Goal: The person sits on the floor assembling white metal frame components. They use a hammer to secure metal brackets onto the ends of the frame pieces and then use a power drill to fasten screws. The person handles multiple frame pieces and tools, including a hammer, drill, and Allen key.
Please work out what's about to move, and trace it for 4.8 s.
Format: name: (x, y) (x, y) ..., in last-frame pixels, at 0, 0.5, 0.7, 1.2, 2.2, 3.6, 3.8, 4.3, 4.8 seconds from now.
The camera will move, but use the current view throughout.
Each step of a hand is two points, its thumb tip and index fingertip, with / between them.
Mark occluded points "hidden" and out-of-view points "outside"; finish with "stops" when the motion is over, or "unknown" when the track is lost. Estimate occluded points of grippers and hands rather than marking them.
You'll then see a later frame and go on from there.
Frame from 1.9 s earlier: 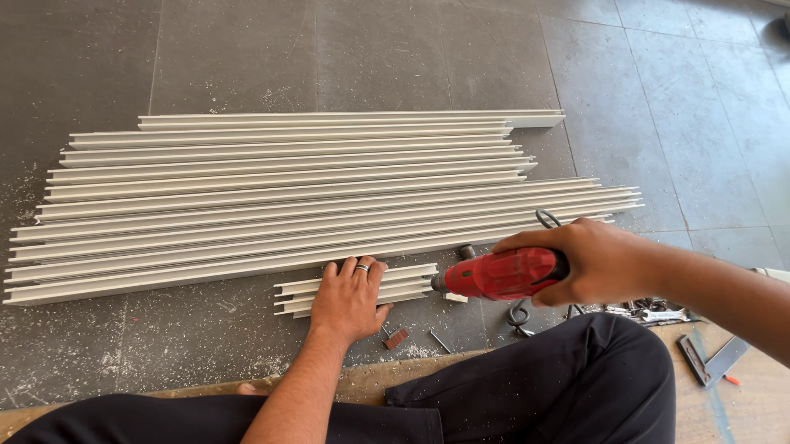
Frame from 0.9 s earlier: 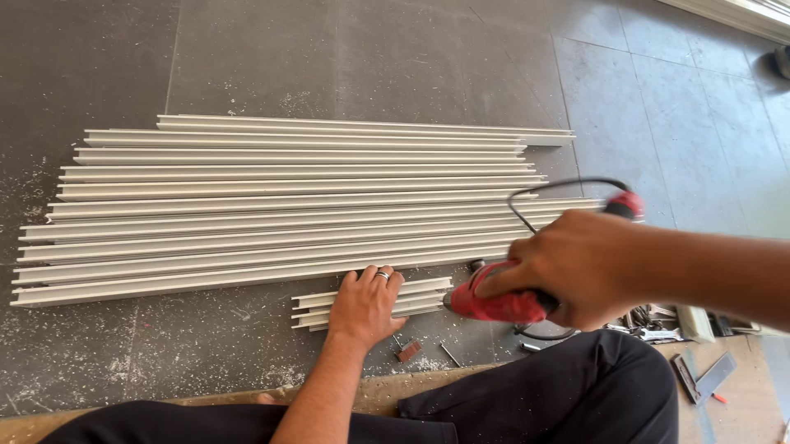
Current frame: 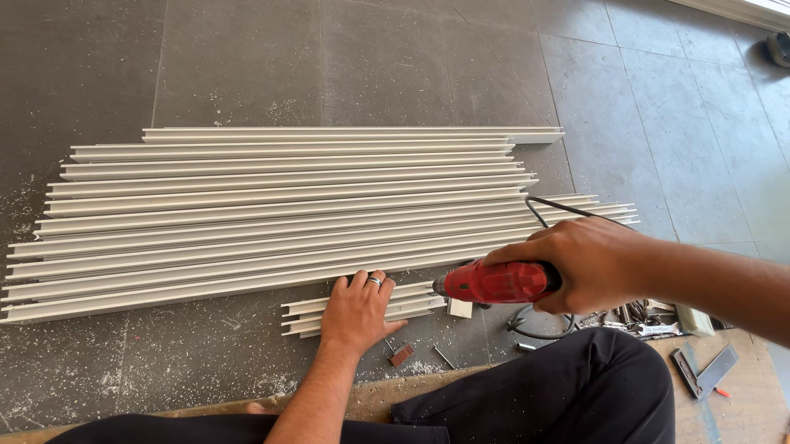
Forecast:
red corded power drill: (500, 282) (478, 285) (482, 284) (483, 284) (488, 281) (494, 287) (492, 285) (482, 277) (495, 283)
right hand: (540, 308)/(481, 260) (534, 293)/(457, 291) (562, 301)/(462, 296) (548, 284)/(458, 295) (529, 299)/(461, 267) (555, 299)/(468, 291) (559, 295)/(466, 296) (532, 281)/(460, 292) (548, 291)/(470, 285)

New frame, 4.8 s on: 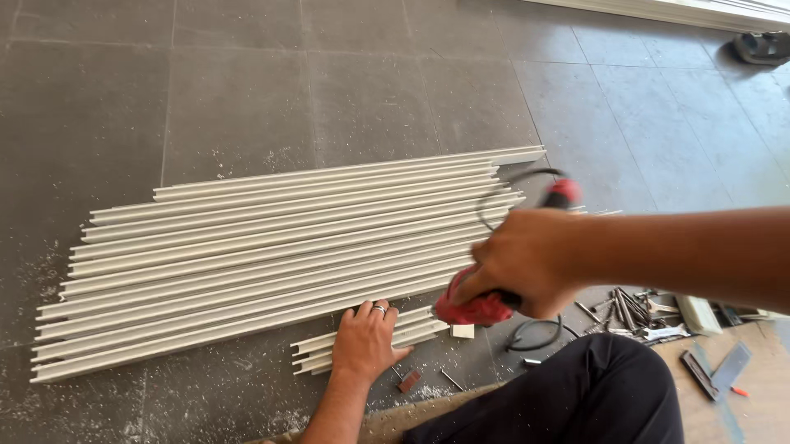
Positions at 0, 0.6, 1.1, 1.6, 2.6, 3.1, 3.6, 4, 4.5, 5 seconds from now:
red corded power drill: (481, 300) (519, 262) (504, 260) (485, 265) (527, 309) (516, 328) (501, 344) (485, 335) (481, 328) (476, 329)
short white metal frame piece: (369, 347) (359, 320) (348, 340) (357, 323) (358, 329) (361, 328) stops
short white metal frame piece: (365, 331) (353, 305) (348, 358) (359, 348) (361, 348) (365, 347) stops
left hand: (411, 356)/(386, 316) (382, 328)/(353, 293) (337, 325)/(308, 376) (379, 328)/(358, 302) (390, 353)/(383, 313) (405, 353)/(389, 306) (402, 356)/(390, 309) (403, 354)/(394, 310) stops
right hand: (529, 302)/(460, 305) (505, 301)/(540, 259) (496, 296)/(526, 254) (481, 300)/(503, 255) (557, 348)/(527, 280) (552, 367)/(499, 303) (543, 374)/(473, 328) (537, 352)/(465, 343) (539, 331)/(458, 340) (522, 332)/(452, 339)

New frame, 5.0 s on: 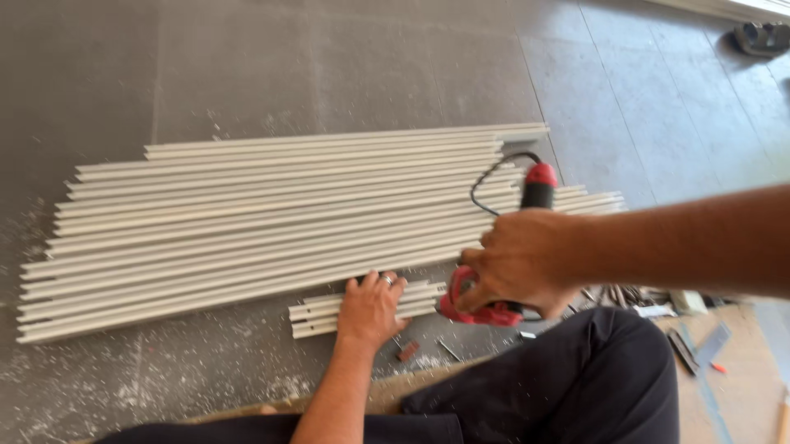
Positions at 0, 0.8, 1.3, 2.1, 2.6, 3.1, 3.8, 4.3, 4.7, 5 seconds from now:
red corded power drill: (486, 298) (541, 280) (508, 270) (423, 222) (613, 282) (673, 409) outside stops
short white metal frame piece: (367, 298) (362, 297) (359, 297) (353, 293) (362, 303) (366, 295) (374, 286) (374, 277) (412, 274) (421, 283)
short white metal frame piece: (369, 318) (365, 314) (363, 315) (357, 312) (364, 319) (367, 314) (379, 306) (368, 299) (389, 288) (401, 297)
left hand: (406, 323)/(398, 276) (402, 323)/(394, 277) (402, 324)/(393, 278) (398, 321)/(392, 276) (400, 327)/(393, 278) (382, 326)/(377, 275) (388, 316)/(391, 265) (379, 296)/(416, 272) (417, 313)/(366, 260) (424, 319)/(390, 278)
right hand: (534, 302)/(462, 307) (552, 301)/(491, 254) (536, 300)/(478, 254) (523, 286)/(445, 283) (627, 334)/(567, 293) (632, 401)/(655, 371) (666, 382)/(733, 359) (420, 320)/(422, 272) (389, 310)/(406, 273) (406, 318)/(401, 290)

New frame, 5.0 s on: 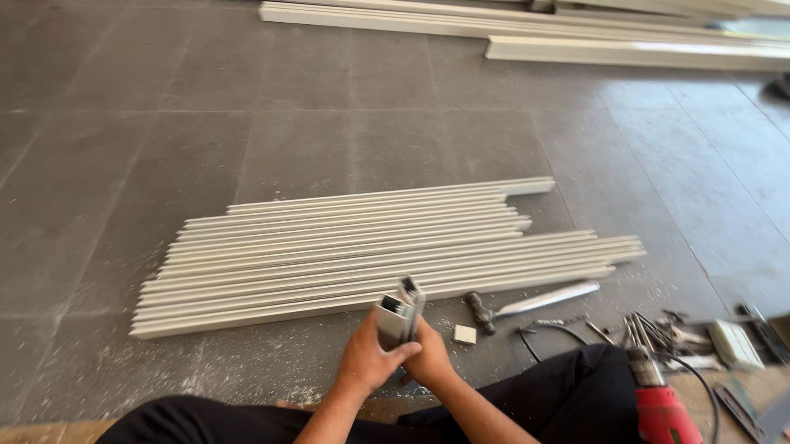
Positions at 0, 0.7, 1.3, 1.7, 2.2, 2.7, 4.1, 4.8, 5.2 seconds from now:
red corded power drill: (663, 413) (688, 433) outside outside stops
short white metal frame piece: (411, 311) (338, 312) (336, 315) (333, 340) (351, 338) (372, 318) (363, 334) (344, 347) (344, 347)
short white metal frame piece: (393, 323) (331, 326) (329, 333) (328, 357) (354, 356) (378, 332) (363, 353) (343, 377) (343, 377)
dark metal bar tool with two long rods: (763, 333) (763, 333) (763, 333) (763, 333) (763, 333) (763, 333) (616, 266) (410, 311) (405, 323)
left hand: (411, 343)/(384, 306) (355, 305)/(338, 301) (347, 311)/(340, 327) (335, 337)/(334, 354) (349, 355)/(325, 341) (350, 358)/(346, 318) (371, 358)/(361, 314) (400, 305)/(394, 281) (396, 290)/(409, 292)
right hand: (397, 343)/(395, 319) outside/(673, 421) (719, 431)/(719, 428) (421, 370)/(424, 316) (388, 363)/(380, 319) (614, 274)/(614, 262) (643, 266)/(640, 251) (416, 304)/(417, 297) (431, 291)/(408, 292)

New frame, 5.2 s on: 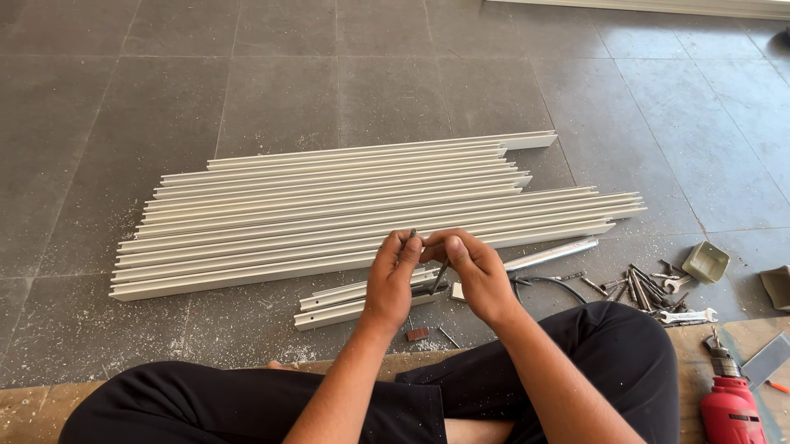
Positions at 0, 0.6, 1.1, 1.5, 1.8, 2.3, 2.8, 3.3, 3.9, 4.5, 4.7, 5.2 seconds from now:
dark metal bar tool with two long rods: (422, 274) (422, 280) (430, 280) (436, 293) (433, 259) (428, 255) (427, 256) (419, 264) (331, 273) (371, 237) (371, 243) (370, 243)
left hand: (415, 237)/(427, 242) (414, 252)/(410, 283) (425, 265)/(416, 292) (419, 237)/(418, 272) (420, 201)/(417, 237) (412, 194)/(415, 229) (412, 202)/(413, 233) (407, 219)/(404, 247) (295, 205)/(308, 241) (345, 345)/(341, 309) (337, 313)/(338, 304) (360, 306)/(343, 289)
right hand: (451, 239)/(427, 241) (431, 225)/(427, 247) (430, 211)/(422, 237) (446, 236)/(438, 240) (449, 207)/(441, 219) (439, 201)/(434, 216) (434, 198)/(431, 218) (416, 188)/(419, 218) (335, 226)/(335, 237) (416, 183)/(405, 199) stops

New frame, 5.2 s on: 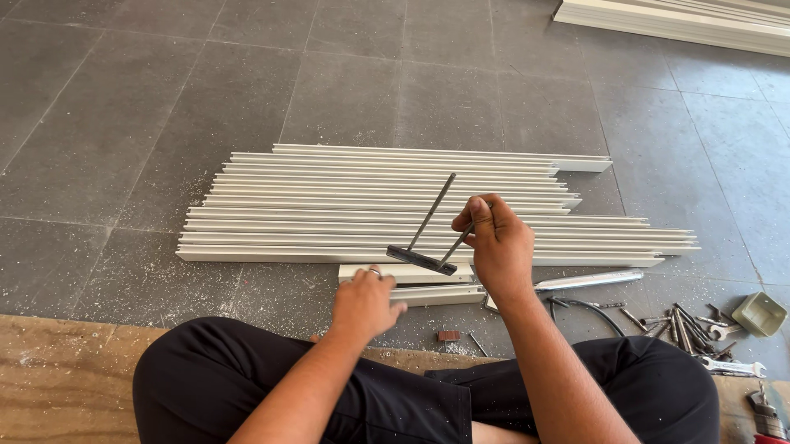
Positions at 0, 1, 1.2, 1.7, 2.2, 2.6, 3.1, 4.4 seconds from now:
short white metal frame piece: (416, 296) (429, 303) (429, 303) (428, 305) (417, 312) (410, 308) stops
dark metal bar tool with two long rods: (430, 243) (438, 241) (442, 241) (437, 243) (412, 259) (378, 281) (380, 287) (363, 283)
left hand: (400, 304)/(386, 286) (352, 292)/(347, 272) (354, 294)/(349, 275) (359, 302)/(355, 301) (343, 299)/(339, 290) (353, 241)/(356, 225) (356, 222)/(374, 247) (336, 210)/(350, 234)
right hand: (476, 197)/(462, 212) (480, 197)/(467, 212) (480, 197)/(467, 212) (477, 200)/(463, 213) (438, 221)/(428, 236) (395, 241)/(390, 254) (388, 233)/(386, 244) (361, 232)/(363, 243)

